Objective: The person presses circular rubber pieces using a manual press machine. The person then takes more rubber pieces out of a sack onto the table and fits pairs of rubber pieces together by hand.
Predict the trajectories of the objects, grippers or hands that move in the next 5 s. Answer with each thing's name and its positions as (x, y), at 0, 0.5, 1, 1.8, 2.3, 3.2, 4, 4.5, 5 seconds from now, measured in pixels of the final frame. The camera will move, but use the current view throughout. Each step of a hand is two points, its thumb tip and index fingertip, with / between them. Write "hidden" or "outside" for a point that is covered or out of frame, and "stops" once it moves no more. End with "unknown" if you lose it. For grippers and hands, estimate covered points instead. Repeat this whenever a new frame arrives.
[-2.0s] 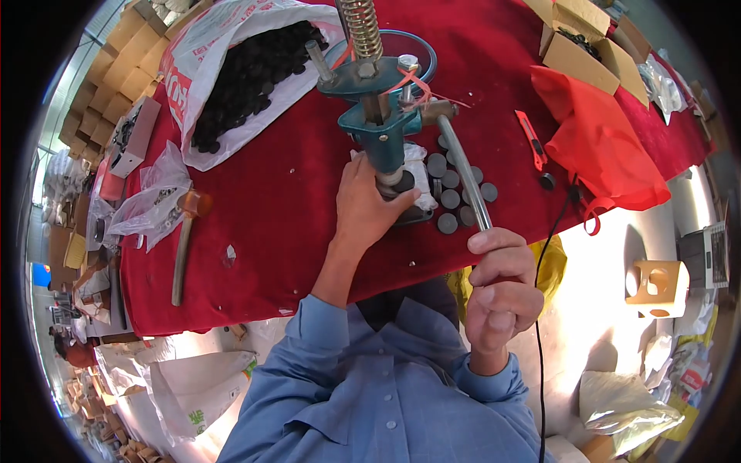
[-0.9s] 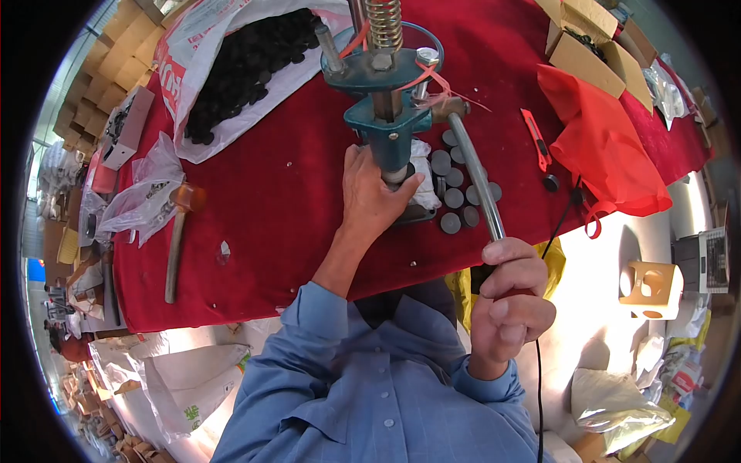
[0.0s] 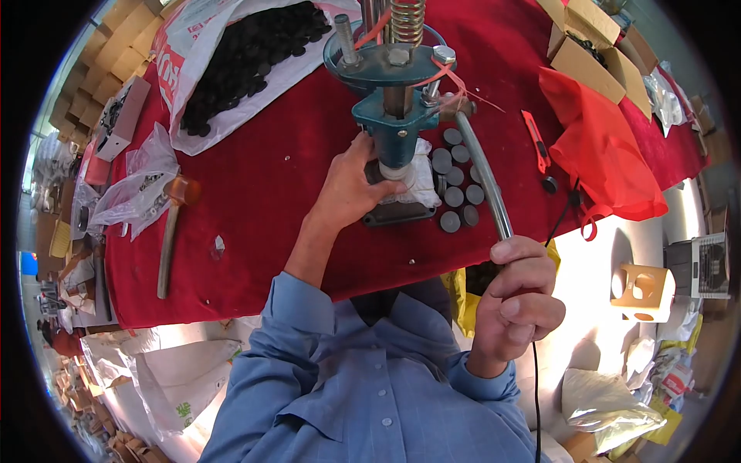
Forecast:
teal manual press machine: (395, 116) (394, 116) (385, 121) (348, 159) (401, 120) (397, 114) stops
black rubber disc: (377, 174) (375, 175) (378, 179) (380, 190) (348, 247) (345, 256) (406, 270) (398, 269) (403, 272)
black rubber disc: hidden hidden hidden hidden (440, 148) (438, 137) (417, 268) (411, 269) (416, 274)
left hand: (405, 188)/(386, 141) (403, 192)/(382, 137) (408, 183)/(363, 143) (399, 185)/(368, 146) (366, 237)/(355, 213) (361, 246)/(352, 225) (398, 290)/(399, 252) (388, 284)/(392, 253) (404, 288)/(401, 255)
right hand: (524, 335)/(505, 303) (525, 329)/(507, 300) (530, 333)/(514, 298) (656, 217)/(605, 129) outside (437, 146)/(439, 126) (413, 290)/(414, 257) (436, 266)/(425, 256) (419, 273)/(409, 252)

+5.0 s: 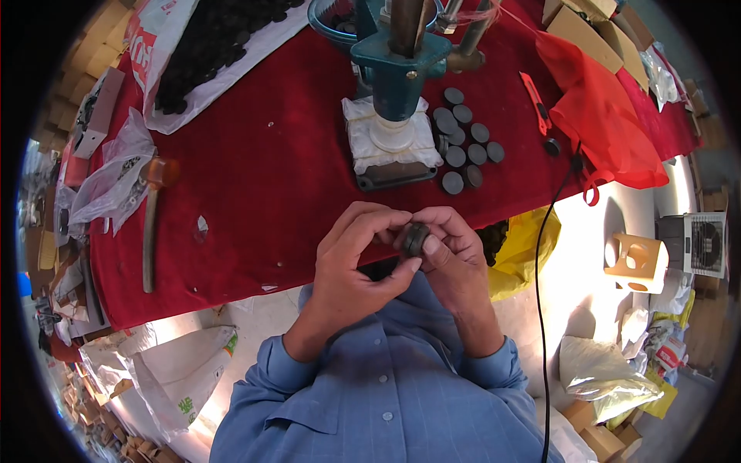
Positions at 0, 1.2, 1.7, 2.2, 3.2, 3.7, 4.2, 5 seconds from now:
black rubber disc: (409, 238) (403, 236) (397, 229) (482, 212) (545, 169) (545, 169) hidden hidden
black rubber disc: (418, 241) (410, 233) (404, 228) (480, 215) hidden hidden hidden hidden
small batch of black rubber discs: (463, 140) (463, 140) (463, 140) (463, 140) (463, 140) (474, 134) (472, 134) (492, 154)
left hand: (410, 256)/(408, 218) (400, 254)/(395, 216) (393, 249)/(387, 210) (430, 252)/(432, 212) (482, 203)/(482, 144) (486, 179)/(492, 127) (491, 167)/(478, 111) (500, 121)/(502, 101)
right hand: (427, 239)/(414, 215) (429, 244)/(416, 242) (425, 239)/(417, 214) (476, 211)/(469, 192) (591, 196)/(600, 186) (573, 194)/(584, 188) (530, 169)/(547, 143) (479, 179)/(514, 113)

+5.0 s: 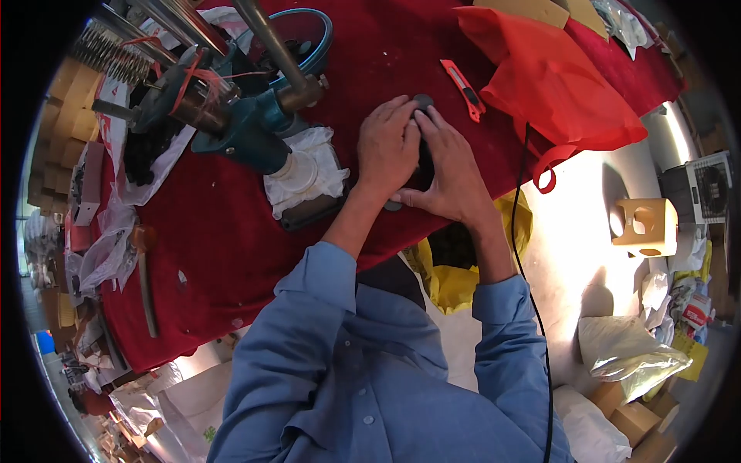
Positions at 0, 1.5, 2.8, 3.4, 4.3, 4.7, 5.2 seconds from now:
small batch of black rubber discs: (419, 160) (495, 167) hidden hidden hidden hidden hidden
left hand: (413, 124)/(412, 100) (483, 154)/(498, 126) (281, 299)/(288, 279) (152, 218)/(149, 201) (116, 174)/(120, 173) (123, 187)/(123, 187) (159, 143)/(146, 144)
right hand: (399, 193)/(422, 111) (477, 179)/(505, 136) (336, 298)/(309, 293) (179, 210)/(175, 193) (201, 66)/(214, 51) (196, 75)/(207, 57) (167, 116)/(169, 96)

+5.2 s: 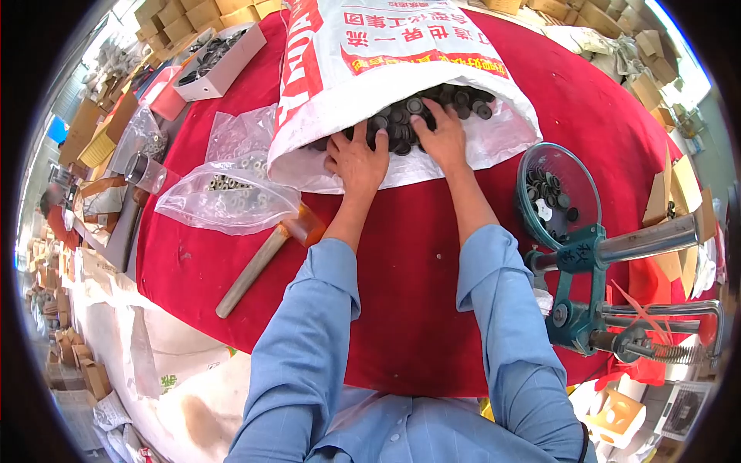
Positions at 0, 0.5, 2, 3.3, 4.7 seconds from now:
teal manual press machine: (579, 295) (579, 295) (579, 295) (583, 302) (616, 318)
pile of black rubber pieces: (397, 127) (411, 167) (402, 286) (415, 292) (409, 294)
left hand: (385, 135)/(362, 115) (401, 160)/(398, 137) (386, 322)/(387, 282) (420, 275)/(415, 231) (420, 270)/(413, 215)
right hand: (413, 118)/(424, 97) (407, 163)/(411, 132) (415, 317)/(432, 282) (537, 322)/(565, 292) (500, 321)/(501, 305)

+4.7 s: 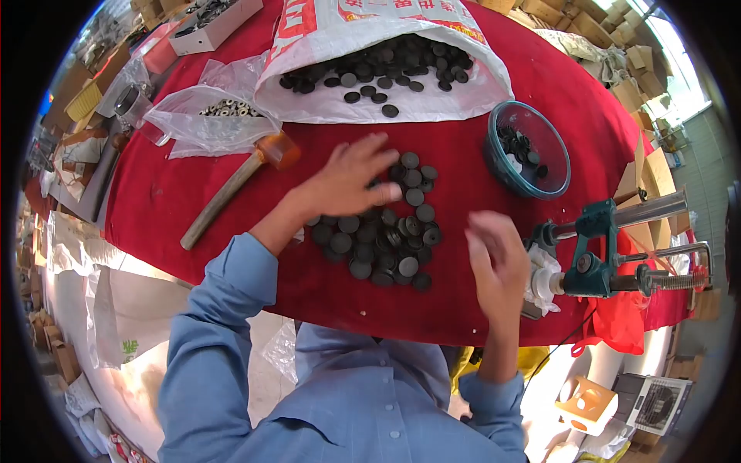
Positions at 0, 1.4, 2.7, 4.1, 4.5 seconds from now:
round black rubber piece: hidden (357, 163) (343, 150) (350, 150) (350, 150)
left hand: (392, 195)/(388, 146) (364, 170)/(367, 151) (343, 147)/(340, 144) (355, 175)/(354, 158) (342, 182)/(343, 167)
right hand: (476, 238)/(475, 219) (435, 159)/(437, 156) (412, 179)/(414, 167) (411, 185)/(418, 172) (452, 207)/(450, 192)

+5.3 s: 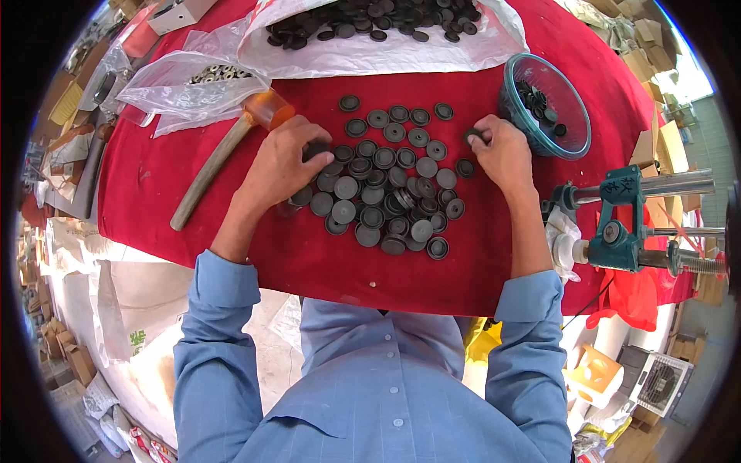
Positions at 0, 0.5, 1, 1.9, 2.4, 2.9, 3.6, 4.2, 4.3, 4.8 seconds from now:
round black rubber piece: hidden hidden hidden (393, 211) (398, 227) (407, 231) (400, 229) stops
round black rubber piece: hidden hidden hidden hidden hidden (290, 194) (295, 196) (270, 180) hidden hidden
left hand: (325, 158)/(325, 140) (358, 171)/(363, 149) (372, 218)/(382, 167) (323, 241)/(327, 208) (314, 246)/(316, 218) (260, 203)/(249, 187) (300, 201)/(295, 181) (280, 176)/(279, 152) (290, 182)/(290, 154) (285, 165)/(284, 158)
right hand: (474, 139)/(480, 127) (388, 194)/(383, 161) (390, 209)/(389, 166) (394, 230)/(388, 198) (393, 234)/(392, 214) (404, 234)/(402, 218) (427, 202)/(428, 188) (428, 167)/(426, 147) (428, 180)/(428, 166) (411, 160)/(415, 141)

